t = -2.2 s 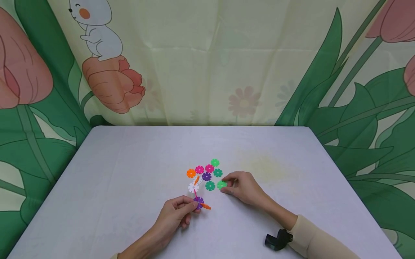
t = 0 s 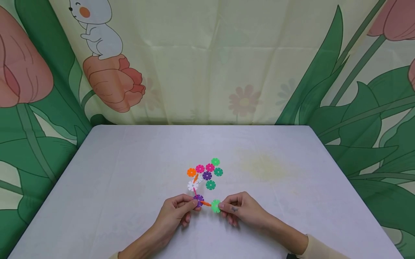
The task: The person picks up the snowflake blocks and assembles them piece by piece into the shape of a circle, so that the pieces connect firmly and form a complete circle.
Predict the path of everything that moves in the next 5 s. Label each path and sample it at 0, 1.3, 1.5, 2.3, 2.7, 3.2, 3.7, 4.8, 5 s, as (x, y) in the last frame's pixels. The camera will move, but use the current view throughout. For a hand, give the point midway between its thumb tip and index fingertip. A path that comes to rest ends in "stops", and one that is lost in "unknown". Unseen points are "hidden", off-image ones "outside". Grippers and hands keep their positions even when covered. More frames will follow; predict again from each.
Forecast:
light green snowflake block: (216, 206) (214, 207) (214, 207) (209, 206) (208, 208) stops
dark green snowflake block: (211, 185) (211, 185) (211, 185) (211, 185) (211, 185) (211, 185) (212, 186) (214, 190) (215, 195)
right hand: (221, 212) (218, 212) (218, 213) (224, 191) (216, 186) (212, 188) (215, 188) (218, 194) (219, 198)

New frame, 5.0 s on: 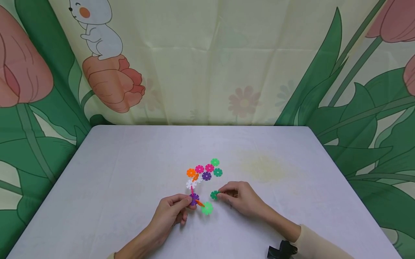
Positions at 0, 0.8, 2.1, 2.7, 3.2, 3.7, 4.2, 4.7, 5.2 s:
dark green snowflake block: (215, 195) (216, 206) (215, 206) (215, 205) (214, 206) stops
left hand: (195, 200) (195, 199) (195, 202) (197, 199) (199, 201) (201, 204) (201, 205) (202, 207) (201, 204)
right hand: (219, 198) (220, 209) (219, 210) (218, 210) (218, 212) stops

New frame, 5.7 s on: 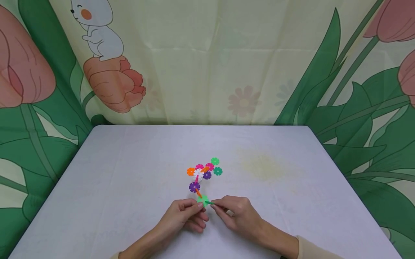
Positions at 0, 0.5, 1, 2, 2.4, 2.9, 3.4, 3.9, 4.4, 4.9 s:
light green snowflake block: (203, 201) (200, 201) (195, 199) stops
teal snowflake block: (218, 171) (218, 171) (218, 171) (218, 171) (220, 172) (222, 174) (215, 198) (212, 206) stops
left hand: (207, 210) (205, 209) (199, 205) stops
right hand: (213, 209) (211, 210) (223, 183) (219, 173) (223, 174) (225, 180) (221, 204) (217, 212) stops

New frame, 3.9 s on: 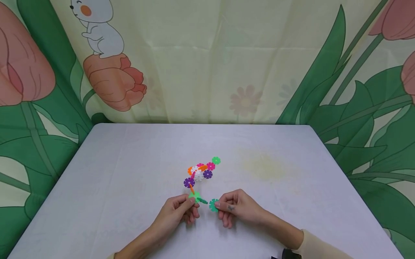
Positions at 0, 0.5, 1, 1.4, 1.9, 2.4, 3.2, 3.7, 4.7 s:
multicolored snowflake block chain: (189, 183) (190, 183) (189, 183) (189, 183) (190, 184) (190, 183) (189, 179) (190, 175) (186, 173)
light green snowflake block: (195, 197) (195, 197) (195, 197) (196, 198) (197, 197) (195, 198) (191, 194) (189, 189) (185, 186)
dark green snowflake block: (202, 201) (203, 201) (203, 201) (203, 201) (204, 201) (202, 202) (197, 200) (195, 195) (189, 192)
teal snowflake block: (214, 206) (213, 205) (212, 204) (212, 205) (212, 205) (210, 206) (204, 205) (201, 201) (196, 198)
left hand: (200, 203) (201, 204) (202, 204) (202, 204) (203, 204) (200, 204) (207, 214) (204, 209) (198, 205)
right hand: (218, 212) (217, 211) (216, 212) (216, 212) (215, 212) (214, 211) (209, 210) (207, 208) (219, 161)

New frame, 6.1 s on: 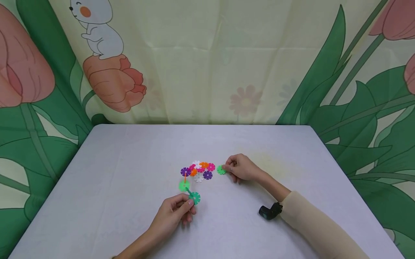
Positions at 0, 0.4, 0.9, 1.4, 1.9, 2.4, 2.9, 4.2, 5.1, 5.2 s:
multicolored snowflake block chain: (185, 173) (186, 173) (188, 173) (189, 174) (190, 175) (191, 176) (190, 176) (187, 178) (195, 174) (195, 172)
light green snowflake block: (221, 170) (222, 177) (221, 190) (214, 195) (211, 199) (211, 201) (210, 201) (209, 203) (206, 202) (205, 202)
left hand: (197, 205) (198, 204) (199, 204) (201, 205) (202, 207) (203, 208) (204, 209) (203, 213) (204, 207) (203, 206)
right hand: (227, 170) (228, 179) (225, 189) (220, 201) (217, 206) (216, 207) (215, 206) (214, 209) (211, 208) (209, 208)

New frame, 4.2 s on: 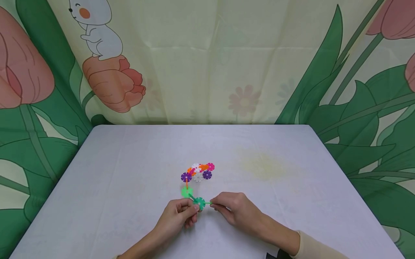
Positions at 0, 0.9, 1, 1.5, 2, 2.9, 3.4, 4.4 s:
multicolored snowflake block chain: (186, 178) (194, 173) (194, 172) (191, 170) stops
light green snowflake block: (187, 192) (190, 186) (190, 184) (186, 181) stops
dark green snowflake block: (193, 198) (193, 192) (193, 191) (187, 188) stops
teal snowflake block: (199, 204) (198, 200) (197, 199) (191, 196) (188, 196) (188, 194) (187, 194) (190, 194)
light green snowflake block: (208, 203) (205, 201) (205, 201) (200, 200) stops
pink snowflake block: (211, 166) (211, 166) (211, 166) hidden hidden hidden (217, 167) (220, 183)
left hand: (202, 212) (203, 207) (203, 206) (196, 203) stops
right hand: (213, 209) (210, 208) (209, 208) (208, 204) (216, 173) (213, 168) (219, 172) (225, 186)

